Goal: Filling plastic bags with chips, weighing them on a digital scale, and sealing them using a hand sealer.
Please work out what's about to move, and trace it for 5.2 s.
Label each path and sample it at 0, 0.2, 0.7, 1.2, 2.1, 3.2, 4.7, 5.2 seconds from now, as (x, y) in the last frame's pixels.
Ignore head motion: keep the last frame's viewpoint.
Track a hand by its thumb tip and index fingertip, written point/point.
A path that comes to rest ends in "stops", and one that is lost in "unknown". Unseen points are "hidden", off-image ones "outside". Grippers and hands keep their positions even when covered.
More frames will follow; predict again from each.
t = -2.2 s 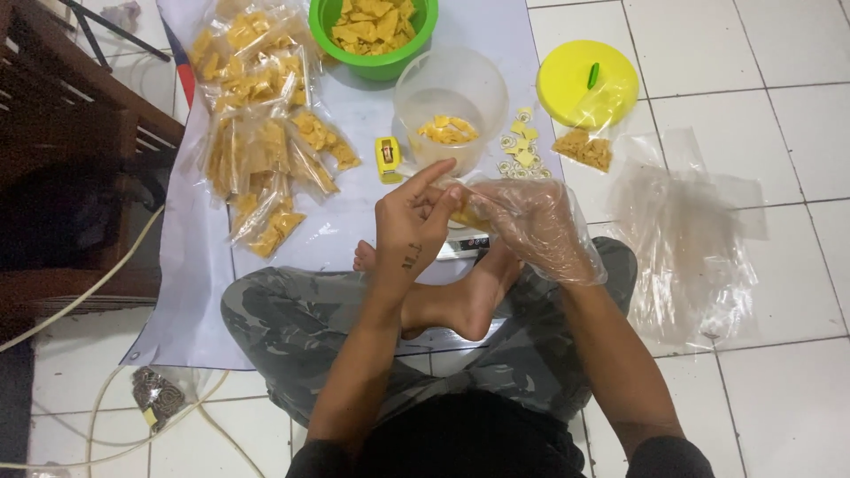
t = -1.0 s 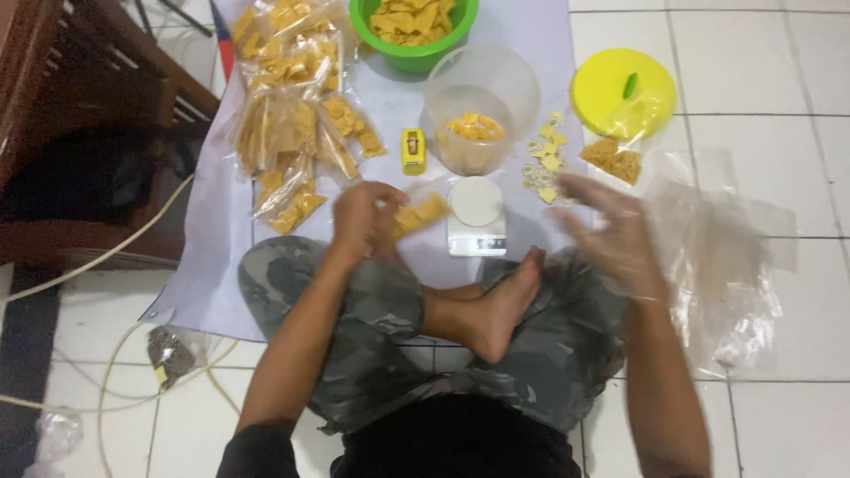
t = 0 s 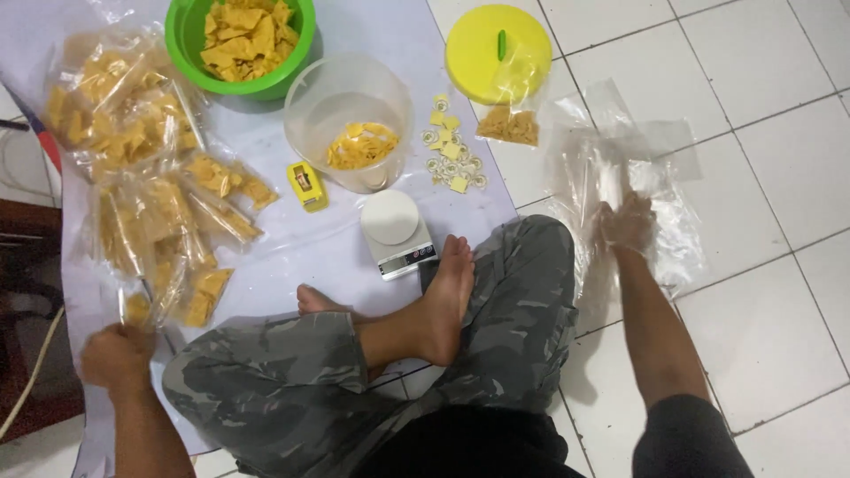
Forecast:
clear plastic bag: hidden (629, 189) (624, 144) (465, 203) (414, 239) (350, 253) (368, 214) (264, 107)
handful of yellow chips: hidden hidden hidden hidden hidden hidden (375, 172) (361, 114)
left hand: (137, 319)/(119, 308) (135, 317)/(103, 306) (276, 243)/(237, 222) (439, 247)/(440, 239) (364, 230)/(356, 234) (315, 275)/(309, 255) (349, 219)/(329, 170) (244, 99)/(209, 43)
right hand: (605, 203)/(632, 195) (623, 195)/(643, 196) (668, 173)/(643, 170) (592, 189)/(491, 178) (468, 226)/(464, 229) (380, 236)/(375, 232) (348, 157)/(364, 162) (342, 90)/(341, 104)

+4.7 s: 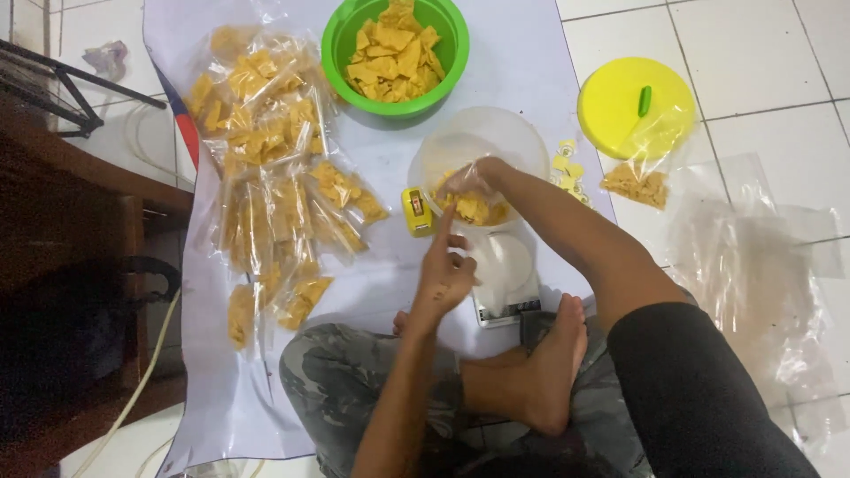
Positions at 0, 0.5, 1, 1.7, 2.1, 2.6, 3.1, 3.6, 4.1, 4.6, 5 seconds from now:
clear plastic bag: (485, 259) (434, 151) (450, 166) (461, 173) (461, 175) (464, 175) (466, 172) (459, 163) (542, 216) (517, 209) (514, 235)
handful of yellow chips: (467, 203) (482, 152) (485, 150) (473, 156) hidden hidden hidden hidden hidden hidden hidden
left hand: (466, 261)/(450, 208) (415, 141)/(403, 87) (425, 157)/(421, 111) (440, 157)/(437, 128) (440, 149)/(443, 138) (433, 151)/(438, 137) (441, 159)/(443, 125) (454, 211)/(418, 135) (471, 288)/(524, 207) (473, 260)/(497, 213) (436, 276)/(473, 228)
right hand: (446, 186)/(456, 191) (468, 126)/(465, 140) (478, 118)/(473, 135) (470, 134)/(477, 140) (462, 143)/(467, 142) (478, 147)/(476, 142) (476, 115)/(483, 118) (470, 86)/(479, 71) (547, 102)/(547, 96) (787, 142)/(667, 92) (573, 260)/(561, 257)

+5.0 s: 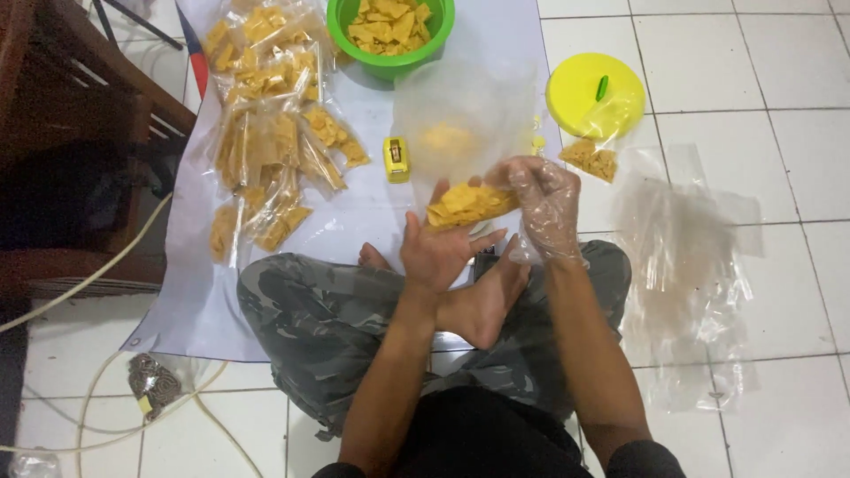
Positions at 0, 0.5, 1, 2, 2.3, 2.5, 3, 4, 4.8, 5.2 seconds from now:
clear plastic bag: (471, 166) (460, 169) (472, 187) (468, 208) (482, 209) (481, 210) (475, 214) (467, 202) (464, 198) (464, 205)
left hand: (406, 210)/(443, 174) (415, 169)/(431, 163) (429, 178)/(438, 166) (429, 186)/(435, 173) (434, 191)/(427, 150) (440, 198)/(443, 184) (418, 191)/(442, 189) (414, 190)/(437, 177) (426, 188)/(436, 176) (418, 182)/(437, 171)
right hand: (509, 169)/(502, 171) (513, 180)/(498, 185) (508, 180)/(496, 175) (518, 184)/(514, 175) (527, 174)/(515, 164) (527, 175)/(509, 169) (532, 180)/(516, 181) (524, 188)/(511, 173) (507, 190)/(506, 176) (505, 186)/(501, 179)

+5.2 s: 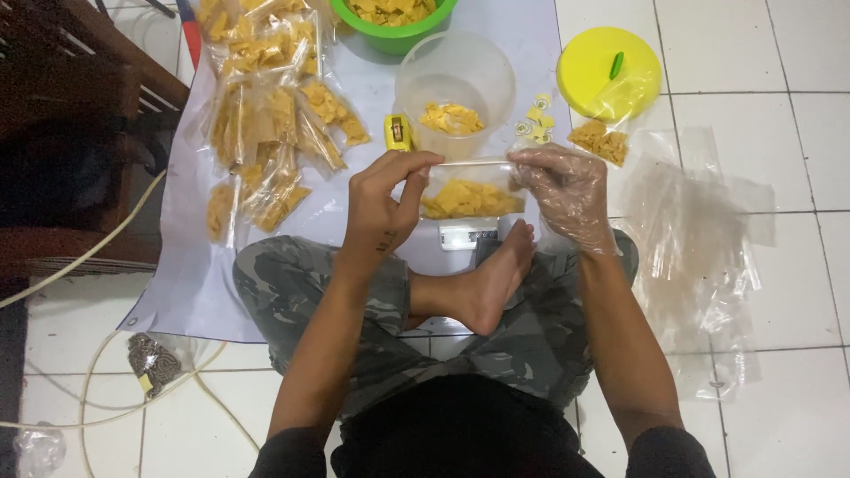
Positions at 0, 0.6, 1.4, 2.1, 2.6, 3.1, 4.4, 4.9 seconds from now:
clear plastic bag: (471, 191) (471, 184) (466, 193) (475, 178) (517, 189) (513, 184) stops
left hand: (422, 165)/(443, 154) (427, 163)/(436, 154) (430, 171)/(450, 156) (438, 142)/(442, 145) (393, 147)/(390, 156) (392, 145)/(394, 150) (399, 166)/(405, 176) (400, 176)/(404, 185)
right hand: (516, 171)/(512, 163) (515, 168)/(513, 160) (482, 186)/(473, 173) (498, 174)/(491, 168) (541, 188)/(535, 185) (537, 182)/(534, 181) stops

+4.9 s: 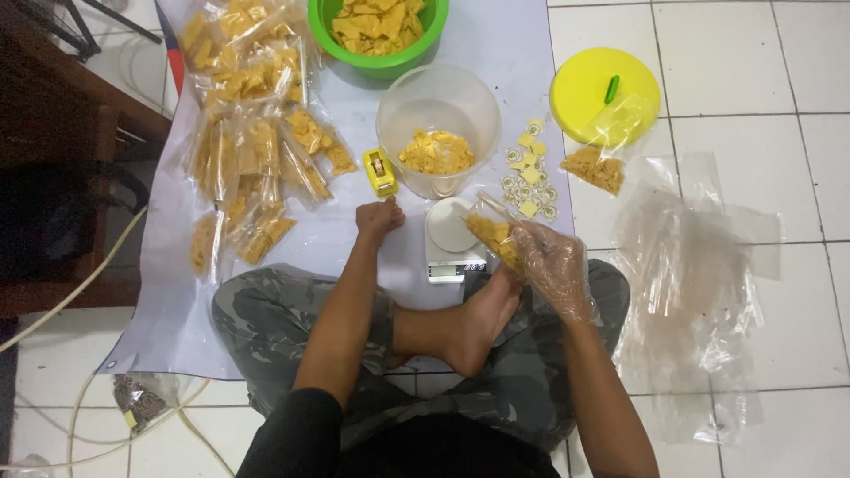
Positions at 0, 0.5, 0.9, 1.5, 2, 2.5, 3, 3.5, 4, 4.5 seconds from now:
clear plastic bag: (494, 232) (474, 224) (469, 246) (470, 250) (468, 265) (426, 265) (169, 240) (200, 237) stops
left hand: (391, 200)/(395, 209) (432, 233)/(439, 236) (471, 240)/(481, 222) (471, 241)/(455, 203) (471, 256)/(474, 239) (403, 258)/(404, 263) (149, 249)/(143, 255) (193, 241)/(186, 266) (185, 236)/(166, 233) (268, 219)/(265, 203)
right hand: (519, 232)/(515, 228) (504, 225)/(495, 214) (495, 245)/(477, 224) (495, 256)/(473, 237) (488, 268)/(469, 259) (494, 281)/(497, 244) (721, 304)/(725, 297) (644, 299)/(672, 289) (676, 300)/(677, 303) (659, 267)/(683, 276)

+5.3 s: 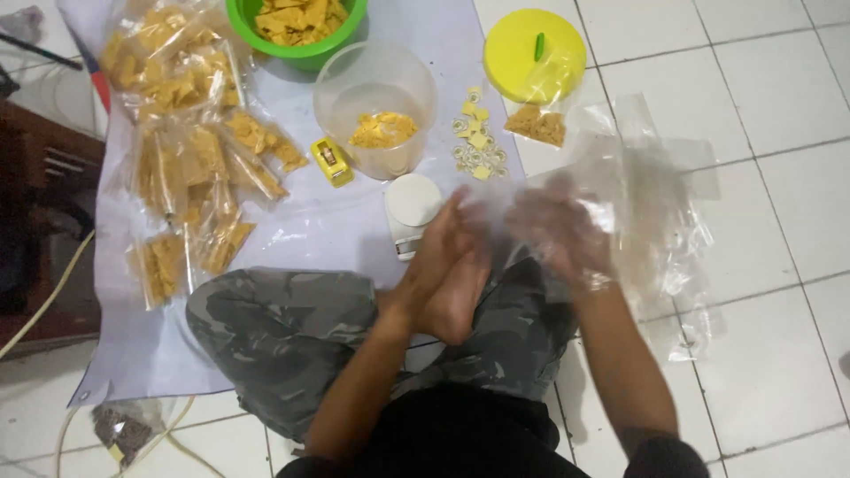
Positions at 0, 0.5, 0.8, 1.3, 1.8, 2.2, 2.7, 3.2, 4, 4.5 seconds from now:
clear plastic bag: (518, 206) (460, 209) (447, 223) (348, 241) (312, 246) (349, 246) (382, 203) (388, 203) (293, 116) (370, 143)
handful of yellow chips: hidden hidden hidden hidden hidden hidden hidden hidden (382, 110) (406, 88)
left hand: (456, 201)/(473, 190) (402, 216)/(402, 211) (389, 226)/(391, 215) (343, 240)/(302, 209) (294, 256)/(289, 227) (327, 248)/(327, 222) (371, 209)/(357, 147) (380, 200)/(350, 140) (270, 86)/outside (355, 107)/(337, 78)
right hand: (577, 205)/(542, 194) (514, 217)/(509, 210) (492, 221)/(503, 227) (361, 250)/(372, 254) (318, 221)/(340, 248) (360, 96)/(369, 94) (362, 154)/(375, 143) (406, 162)/(409, 153) (366, 90)/(367, 99) (387, 58)/(386, 78)

